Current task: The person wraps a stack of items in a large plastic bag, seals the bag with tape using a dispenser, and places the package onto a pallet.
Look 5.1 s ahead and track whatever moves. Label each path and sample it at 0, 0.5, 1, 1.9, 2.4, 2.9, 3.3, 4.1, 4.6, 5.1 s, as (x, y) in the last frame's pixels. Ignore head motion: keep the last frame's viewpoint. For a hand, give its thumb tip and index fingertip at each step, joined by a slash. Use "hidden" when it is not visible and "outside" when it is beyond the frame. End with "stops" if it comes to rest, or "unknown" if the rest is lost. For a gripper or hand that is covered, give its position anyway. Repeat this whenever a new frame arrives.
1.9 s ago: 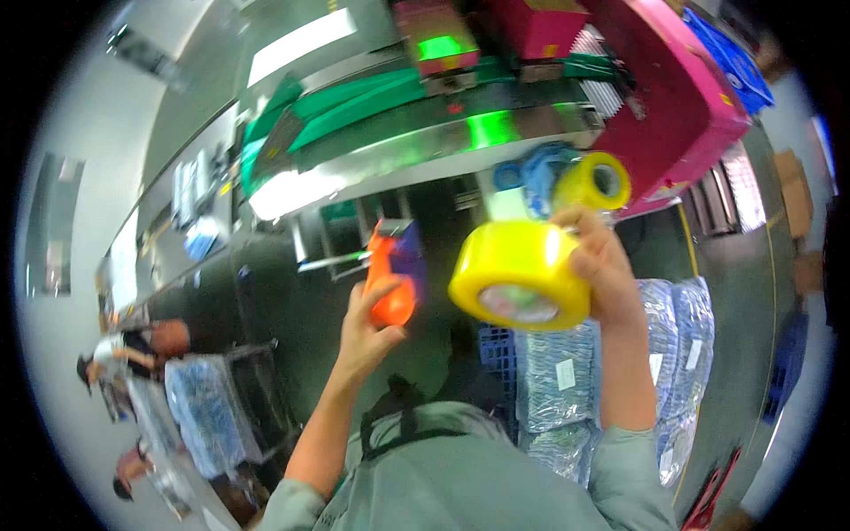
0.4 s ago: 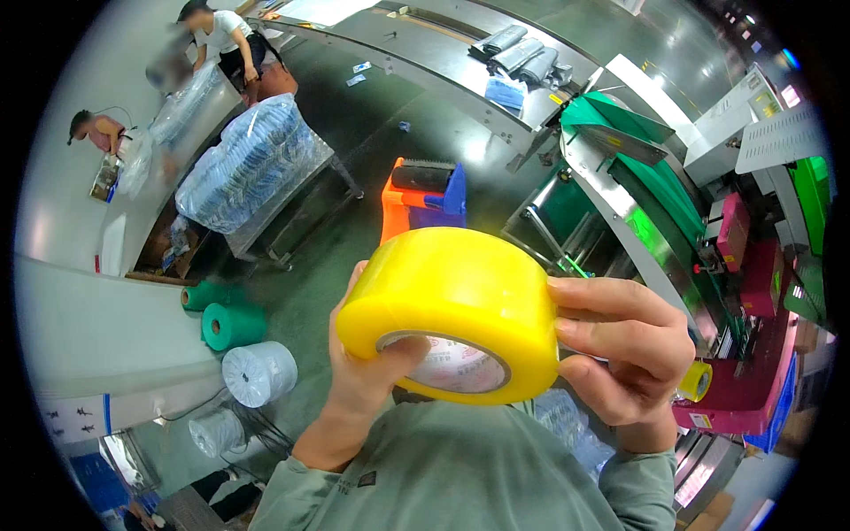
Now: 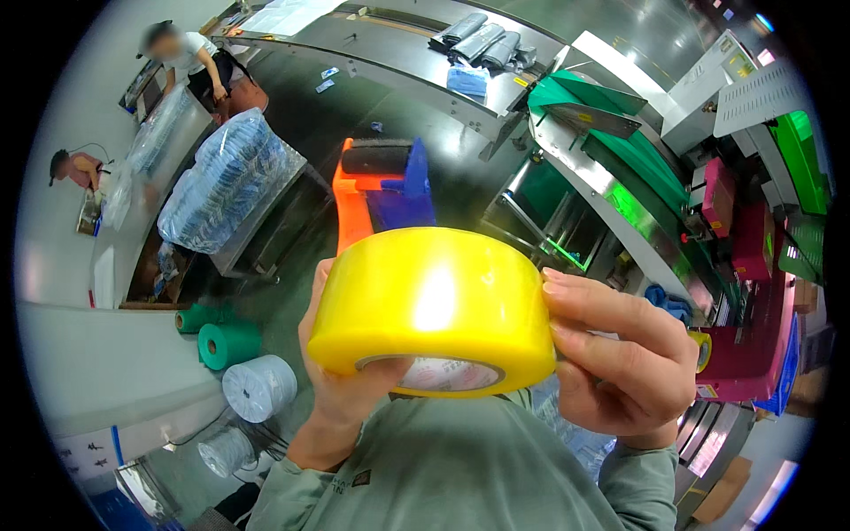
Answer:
yellow packing tape roll: (433, 311) (454, 310) (460, 318) (452, 306) (434, 315) (435, 279) (433, 283) (414, 266) (444, 270) (472, 291)
orange and blue tape dispenser: (382, 190) (382, 192) (424, 203) (476, 208) (508, 254) (548, 262) (544, 267) (519, 247) (541, 285) (503, 352)
scrap of clear tape with patterned tab: hidden hidden hidden (559, 327) (519, 345) (526, 248) (490, 214) (499, 212) (504, 211) (448, 291)
left hand: (407, 346)/(377, 272) (426, 348)/(389, 276) (430, 347)/(416, 277) (419, 315)/(456, 259) (401, 308)/(445, 283) (400, 299)/(421, 266) (401, 310)/(437, 275) (402, 291)/(434, 266) (437, 301)/(450, 275) (487, 320)/(433, 276)
right hand: (558, 349)/(557, 330) (567, 333)/(577, 322) (573, 361)/(570, 344) (593, 321)/(575, 325) (628, 283)/(582, 273) (513, 291)/(543, 240) (517, 318)/(510, 244) (523, 284)/(505, 242) (446, 327)/(477, 270) (490, 355)/(527, 336)

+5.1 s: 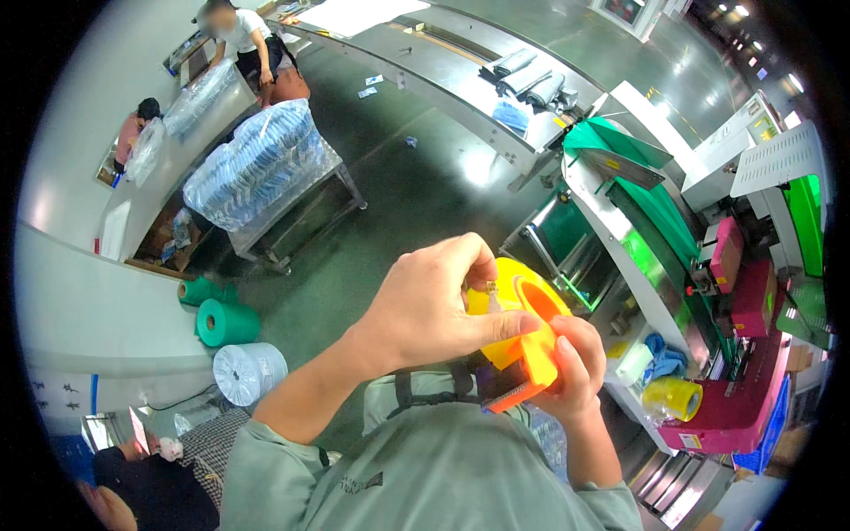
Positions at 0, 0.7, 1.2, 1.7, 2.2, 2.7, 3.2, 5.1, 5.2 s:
yellow packing tape roll: (511, 299) (514, 327) (516, 346) (511, 363) (399, 353) (391, 279) (316, 427) hidden hidden
orange and blue tape dispenser: (529, 358) (545, 369) (565, 359) (615, 345) (480, 284) (400, 207) (284, 389) hidden hidden
scrap of clear tape with patterned tab: (493, 295) (466, 274) (439, 253) (332, 293) (270, 345) hidden hidden outside outside
left hand: (524, 323)/(480, 281) (529, 352)/(529, 338) (427, 226)/(444, 221) (325, 281)/(325, 257) (262, 343)/(262, 337) (283, 382)/(290, 383) (336, 490)/(343, 487) outside outside
right hand: (513, 363)/(555, 343) (523, 394)/(550, 320) (537, 392)/(585, 330) (559, 402)/(594, 304) (443, 359)/(450, 251) (394, 268)/(405, 214) (317, 420)/(265, 370) (186, 484)/(174, 459) (182, 483)/(168, 457)

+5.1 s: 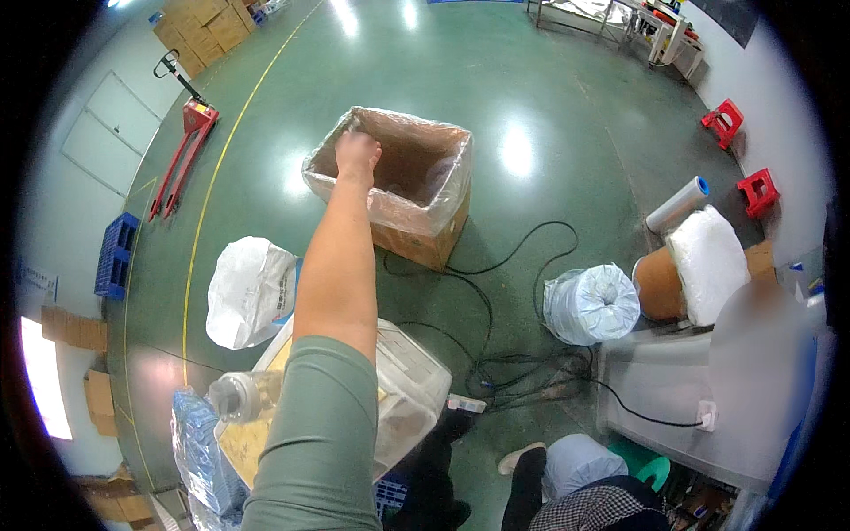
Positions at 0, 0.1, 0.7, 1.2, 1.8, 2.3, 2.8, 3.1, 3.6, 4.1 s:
scrap of clear tape with patterned tab: (355, 125) (414, 144) hidden hidden hidden hidden hidden hidden hidden hidden
left hand: (357, 136)/(357, 134) (410, 146)/(412, 145) (414, 159)/(413, 157) (671, 260)/(669, 265) unknown

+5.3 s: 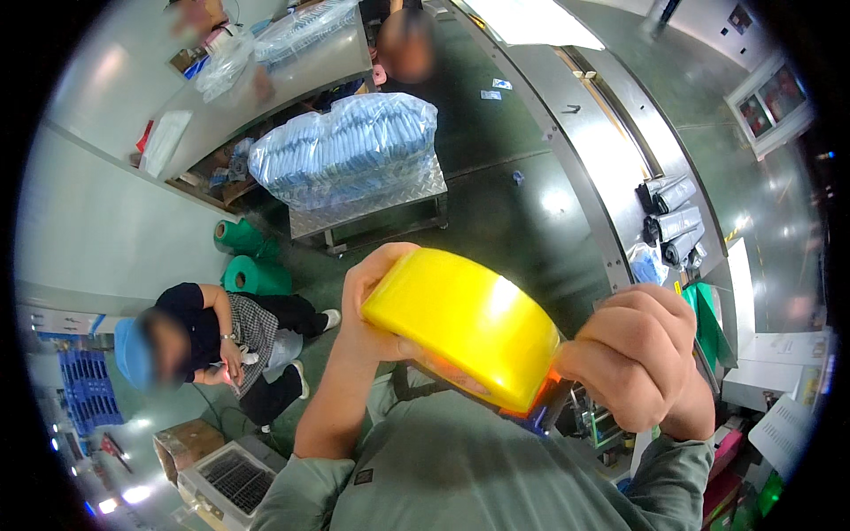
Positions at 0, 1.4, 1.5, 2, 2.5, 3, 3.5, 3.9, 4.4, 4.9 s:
yellow packing tape roll: (461, 329) (444, 294) (449, 299) (442, 280) (373, 335) (306, 291) (366, 110) (435, 59) (462, 109) (449, 111)
orange and blue tape dispenser: (545, 401) (509, 274) (544, 287) (466, 341) (411, 330) (365, 241) (393, 105) (433, 44) (453, 101) (437, 107)
left hand: (429, 302)/(430, 266) (451, 326)/(456, 284) (410, 326)/(432, 265) (405, 274)/(401, 255) (325, 291)/(317, 287) (278, 181)/(274, 183) (310, 58)/(308, 71) (377, 34)/(375, 42) (399, 94)/(394, 99) (382, 111)/(374, 115)
right hand: (563, 368)/(563, 344) (447, 336)/(531, 246) (474, 334)/(560, 258) (480, 334)/(472, 339) (408, 341)/(411, 286) (337, 299)/(359, 188) (405, 132)/(388, 81) (444, 61)/(436, 37) (462, 106)/(457, 101) (449, 109)/(442, 107)

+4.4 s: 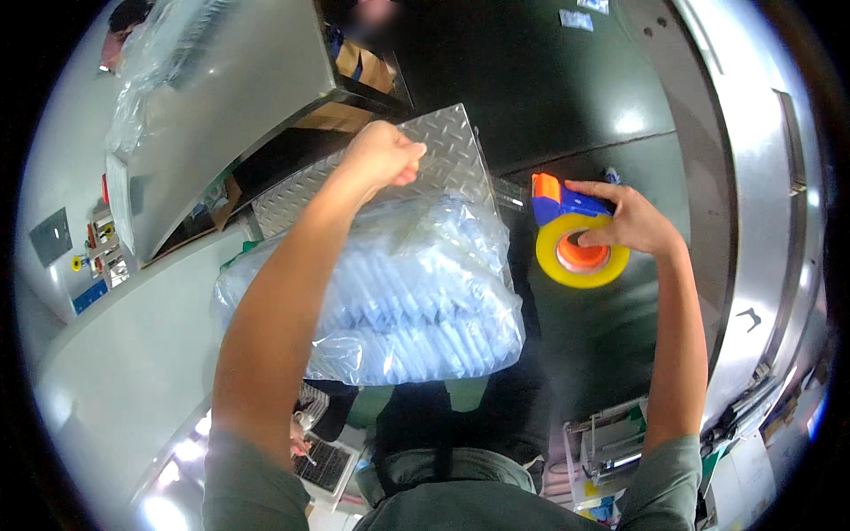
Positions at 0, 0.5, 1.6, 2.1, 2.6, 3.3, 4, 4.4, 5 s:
yellow packing tape roll: (582, 248) (553, 272) (502, 398) (472, 387) (387, 379) (214, 283) (226, 265) (243, 248) (249, 234)
orange and blue tape dispenser: (562, 200) (524, 233) (521, 370) (491, 382) (403, 380) (230, 308) (223, 296) (222, 270) (236, 256)
left hand: (423, 148)/(414, 161) (391, 199)/(376, 207) (411, 282)/(412, 205) (452, 403)/(447, 380) (380, 389)/(389, 368) (200, 281)/(204, 264) (187, 268)/(184, 246) (264, 312)/(241, 285) (267, 312)/(247, 288)
right hand: (584, 246)/(571, 191) (552, 263)/(535, 219) (513, 401)/(525, 357) (475, 388)/(482, 370) (266, 303)/(248, 276) (247, 336)/(238, 304) (226, 286)/(227, 267) (222, 247)/(228, 226) (234, 242)/(244, 237)

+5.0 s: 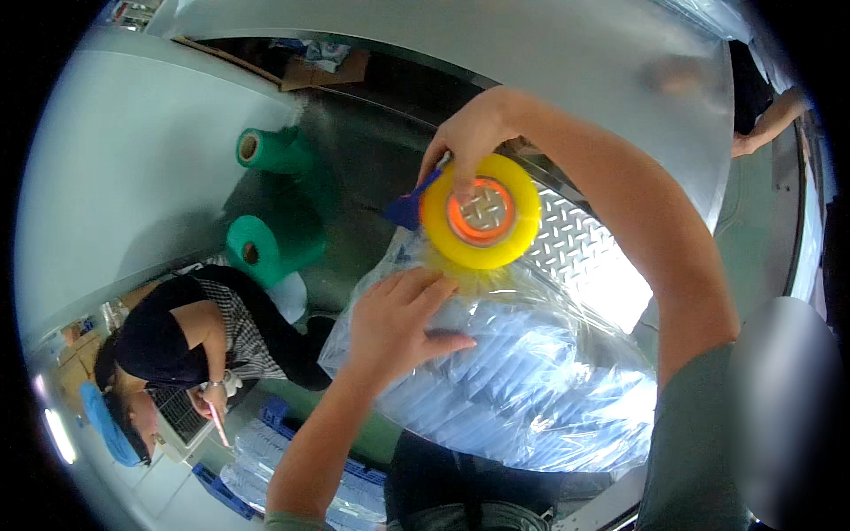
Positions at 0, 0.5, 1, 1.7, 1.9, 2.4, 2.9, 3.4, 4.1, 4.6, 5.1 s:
yellow packing tape roll: (479, 212) (634, 280) (662, 410) (543, 416) (499, 412) (386, 393) (326, 229) (466, 235) (490, 241) (662, 394) (493, 469)
orange and blue tape dispenser: (414, 206) (601, 248) (661, 384) (560, 409) (522, 414) (420, 418) (314, 278) (409, 238) (434, 222) (662, 362) (504, 469)
left hand: (467, 349)/(449, 292) (435, 339)/(411, 277) (380, 300)/(372, 253) (372, 308)/(367, 274) (355, 411)/(344, 392) (384, 403)/(384, 375) (298, 236)/(321, 172) (471, 237)/(517, 201) (508, 449)/(560, 389) (460, 416)/(500, 357) (371, 273)/(374, 236)
right hand: (466, 207)/(433, 189) (634, 280)/(605, 236) (667, 409)/(659, 380) (453, 443)/(448, 436) (471, 446)/(468, 435) (450, 495)/(452, 478) (401, 350)/(437, 305) (394, 355)/(402, 309) (477, 246)/(454, 206) (662, 386)/(661, 355) (517, 469)/(525, 451)

